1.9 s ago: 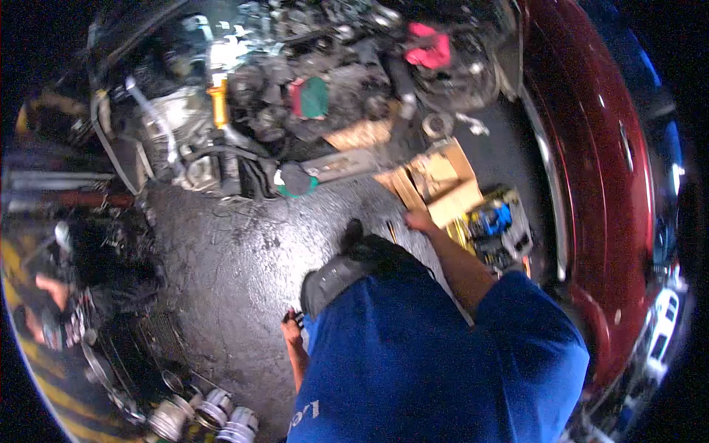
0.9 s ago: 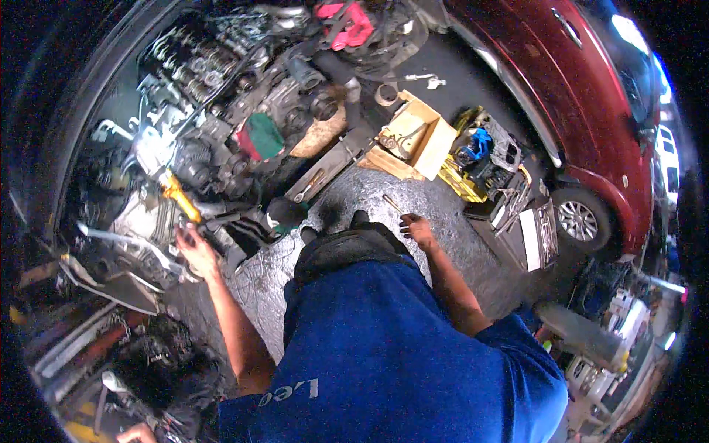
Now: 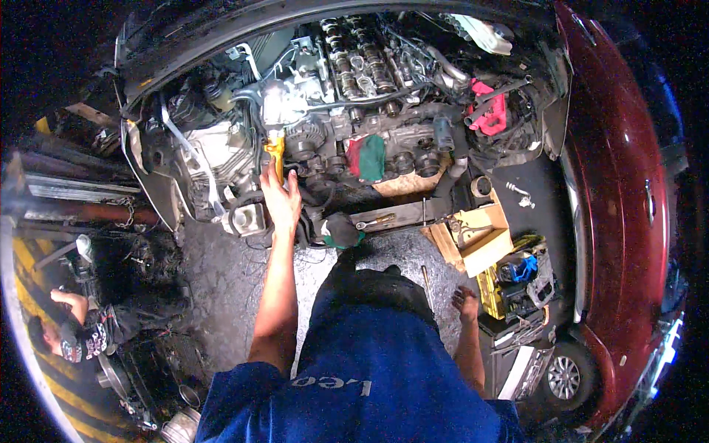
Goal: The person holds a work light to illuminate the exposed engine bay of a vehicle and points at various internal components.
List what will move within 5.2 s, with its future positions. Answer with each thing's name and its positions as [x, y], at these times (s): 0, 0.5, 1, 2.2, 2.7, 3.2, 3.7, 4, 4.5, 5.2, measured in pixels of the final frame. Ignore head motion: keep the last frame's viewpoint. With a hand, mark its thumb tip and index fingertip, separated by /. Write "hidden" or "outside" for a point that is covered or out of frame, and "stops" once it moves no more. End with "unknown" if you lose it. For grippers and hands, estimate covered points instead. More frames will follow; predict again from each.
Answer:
work light with yellow handle and metal shade: [275, 133] [275, 133] [275, 133] [275, 133] [275, 133] [282, 132] [285, 124] [288, 117] [289, 98] [290, 102]
left hand: [293, 172]/[272, 159] [338, 123]/[334, 103] [351, 122]/[351, 108] [352, 126]/[338, 109] [311, 138]/[291, 123] [298, 152]/[272, 141] [294, 143]/[269, 130] [296, 141]/[274, 131] [292, 120]/[274, 106] [294, 138]/[273, 121]
right hand: [465, 288]/[459, 286] [445, 281]/[440, 280] [434, 298]/[431, 298] [472, 239]/[466, 240] [467, 233]/[462, 237] [459, 231]/[453, 231] [463, 255]/[454, 257] [454, 267]/[448, 266] [447, 259]/[443, 261] [446, 277]/[440, 273]

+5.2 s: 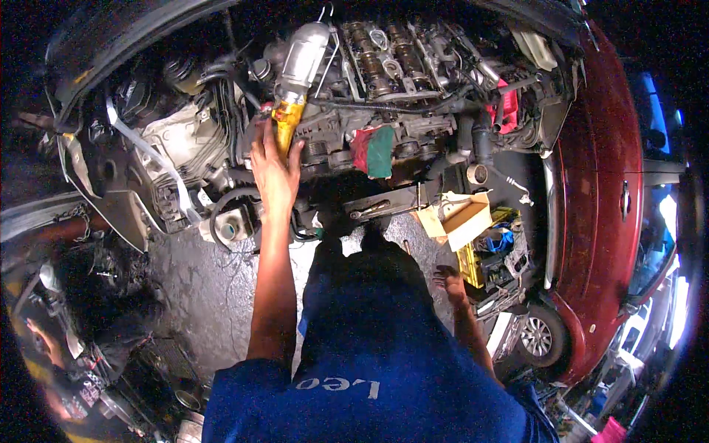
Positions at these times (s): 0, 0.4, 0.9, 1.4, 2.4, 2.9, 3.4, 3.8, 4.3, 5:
work light with yellow handle and metal shade: [292, 93] [291, 88] [312, 82] [318, 77] [300, 107] stops
left hand: [297, 141]/[267, 119] [293, 129]/[265, 121] [314, 112]/[291, 88] [328, 106]/[292, 82] [270, 176]/[215, 178] [335, 370]/[330, 369] [294, 378]/[287, 369] [320, 396]/[322, 395] [338, 368]/[334, 364] [349, 401]/[345, 398]
right hand: [444, 268]/[437, 264] [440, 268]/[435, 266] [437, 270]/[433, 270] [443, 283]/[434, 279] [455, 302]/[450, 299] [443, 316]/[438, 314] [412, 317]/[410, 315] [430, 362]/[430, 354] [452, 358]/[448, 355] [447, 350]/[442, 348]

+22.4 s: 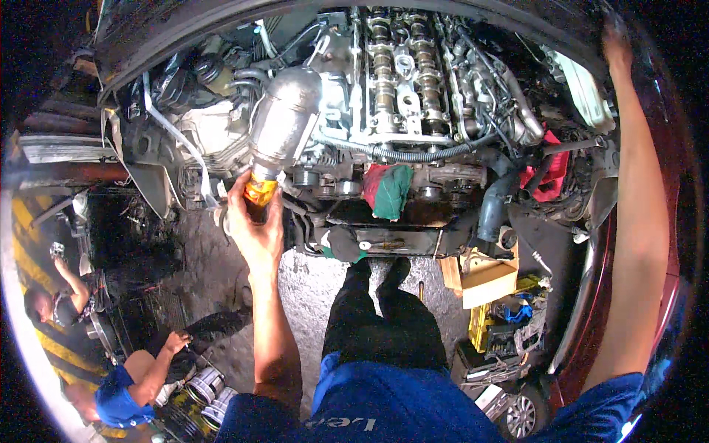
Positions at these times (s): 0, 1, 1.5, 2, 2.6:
work light with yellow handle and metal shade: [268, 162] [280, 138] [291, 118] [300, 114] [297, 115]
left hand: [277, 193]/[249, 174] [283, 163]/[263, 141] [289, 140]/[268, 112] [301, 140]/[277, 110] [292, 149]/[260, 119]

